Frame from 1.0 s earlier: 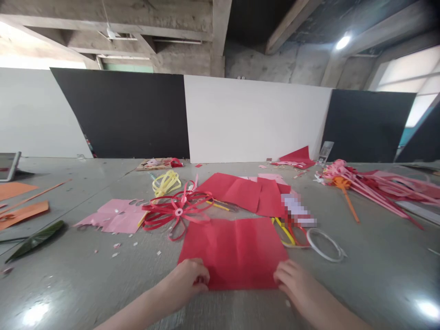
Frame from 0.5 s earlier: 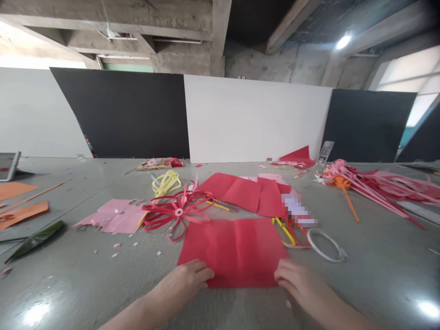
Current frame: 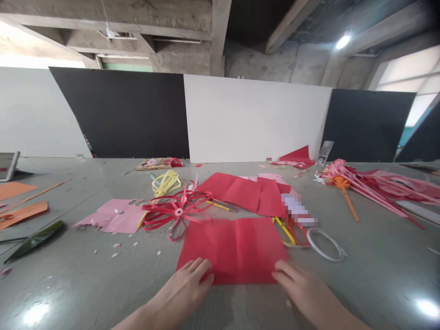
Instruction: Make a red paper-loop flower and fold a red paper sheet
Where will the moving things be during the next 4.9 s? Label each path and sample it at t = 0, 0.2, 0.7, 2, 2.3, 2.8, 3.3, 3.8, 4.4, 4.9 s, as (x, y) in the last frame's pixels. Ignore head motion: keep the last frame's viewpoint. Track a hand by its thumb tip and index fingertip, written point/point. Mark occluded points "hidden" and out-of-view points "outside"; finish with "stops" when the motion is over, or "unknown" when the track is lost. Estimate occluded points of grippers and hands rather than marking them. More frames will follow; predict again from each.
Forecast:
left hand: (205, 281)/(210, 284) (209, 283)/(211, 286) (214, 285)/(220, 280) (216, 278)/(227, 270) (214, 280)/(222, 276) (218, 278)/(220, 281) (221, 287)/(226, 282) (217, 283)/(220, 281) (217, 289)/(223, 283) (221, 289)/(224, 292)
right hand: (290, 281)/(273, 280) (281, 280)/(270, 275) (270, 275)/(261, 278) (276, 277)/(259, 278) (272, 276)/(260, 278) (273, 271)/(266, 280) (272, 271)/(266, 281) (271, 277)/(262, 280) (275, 278)/(263, 283) (275, 280)/(263, 285)

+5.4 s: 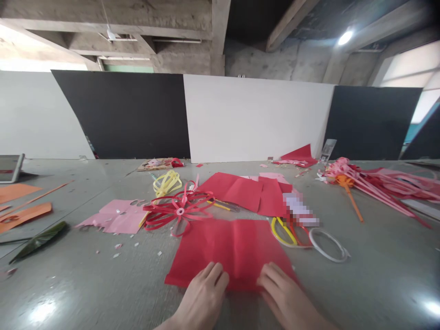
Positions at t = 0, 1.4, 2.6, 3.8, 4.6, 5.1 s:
left hand: (218, 288)/(224, 291) (223, 291)/(225, 298) (224, 293)/(234, 306) (226, 306)/(227, 311) (226, 302)/(227, 308) (223, 305)/(225, 308)
right hand: (268, 285)/(256, 287) (266, 291)/(258, 296) (263, 295)/(257, 300) (278, 296)/(268, 301) (286, 294)/(275, 302) (296, 295)/(284, 301)

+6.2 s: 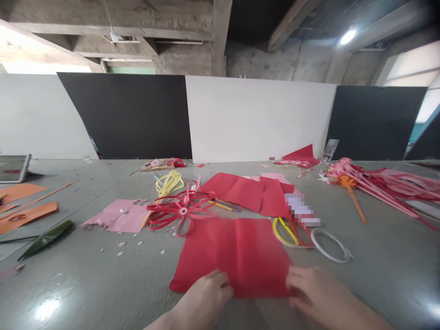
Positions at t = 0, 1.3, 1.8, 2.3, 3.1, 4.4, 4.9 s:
left hand: (221, 300)/(224, 309) (199, 296)/(204, 305) (194, 303)/(206, 306) (191, 301)/(199, 308) (187, 301)/(196, 310) (181, 300)/(206, 295) (187, 301)/(203, 296)

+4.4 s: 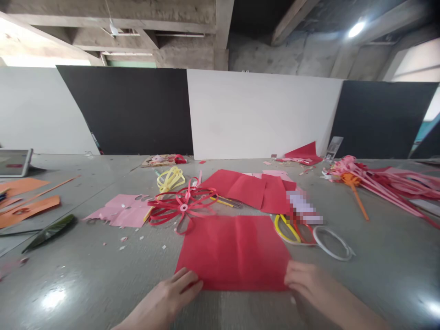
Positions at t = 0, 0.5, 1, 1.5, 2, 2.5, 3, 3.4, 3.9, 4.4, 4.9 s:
left hand: (182, 294)/(207, 290) (188, 295)/(204, 291) (202, 291)/(219, 282) (203, 289)/(212, 292) (199, 279)/(214, 287) (208, 282)/(213, 286) (209, 280)/(216, 280) (205, 282)/(213, 281) (203, 284)/(215, 284) (200, 286)/(213, 286) (200, 281)/(213, 285)
right hand: (291, 280)/(288, 295) (296, 284)/(287, 293) (291, 287)/(273, 284) (283, 282)/(275, 289) (280, 277)/(275, 287) (280, 277)/(273, 285) (278, 275)/(270, 279) (279, 276)/(272, 282) (282, 283)/(272, 285) (288, 284)/(275, 284) (279, 284)/(271, 288)

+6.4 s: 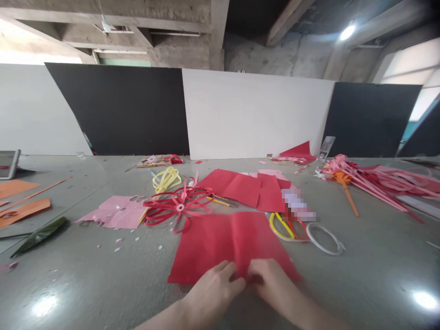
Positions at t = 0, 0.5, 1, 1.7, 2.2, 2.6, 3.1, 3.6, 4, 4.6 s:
left hand: (233, 282)/(238, 292) (227, 281)/(237, 290) (226, 285)/(236, 288) (227, 284)/(237, 294) (228, 284)/(231, 288) (220, 286)/(224, 293) (200, 288)/(207, 301) (189, 300)/(205, 296) (194, 290)/(203, 302) (189, 301)/(199, 301)
right hand: (252, 285)/(245, 289) (252, 288)/(246, 290) (252, 284)/(247, 290) (254, 286)/(247, 293) (254, 286)/(251, 288) (266, 285)/(259, 288) (276, 289)/(269, 293) stops

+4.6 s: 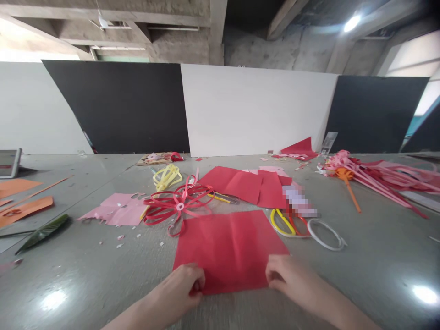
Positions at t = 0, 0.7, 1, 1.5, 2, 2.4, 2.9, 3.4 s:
left hand: (191, 295)/(200, 295) (203, 277)/(207, 280) (206, 276)/(207, 284) (202, 277)/(205, 286) (199, 276)/(201, 288) (198, 274)/(199, 285) (200, 273)/(205, 281) (200, 276)/(204, 283)
right hand: (276, 283)/(273, 288) (275, 280)/(270, 283) (275, 278)/(270, 283) (277, 280)/(271, 285) (276, 279)/(273, 285) (276, 278)/(273, 283) (274, 277)/(274, 279) (273, 273)/(272, 283)

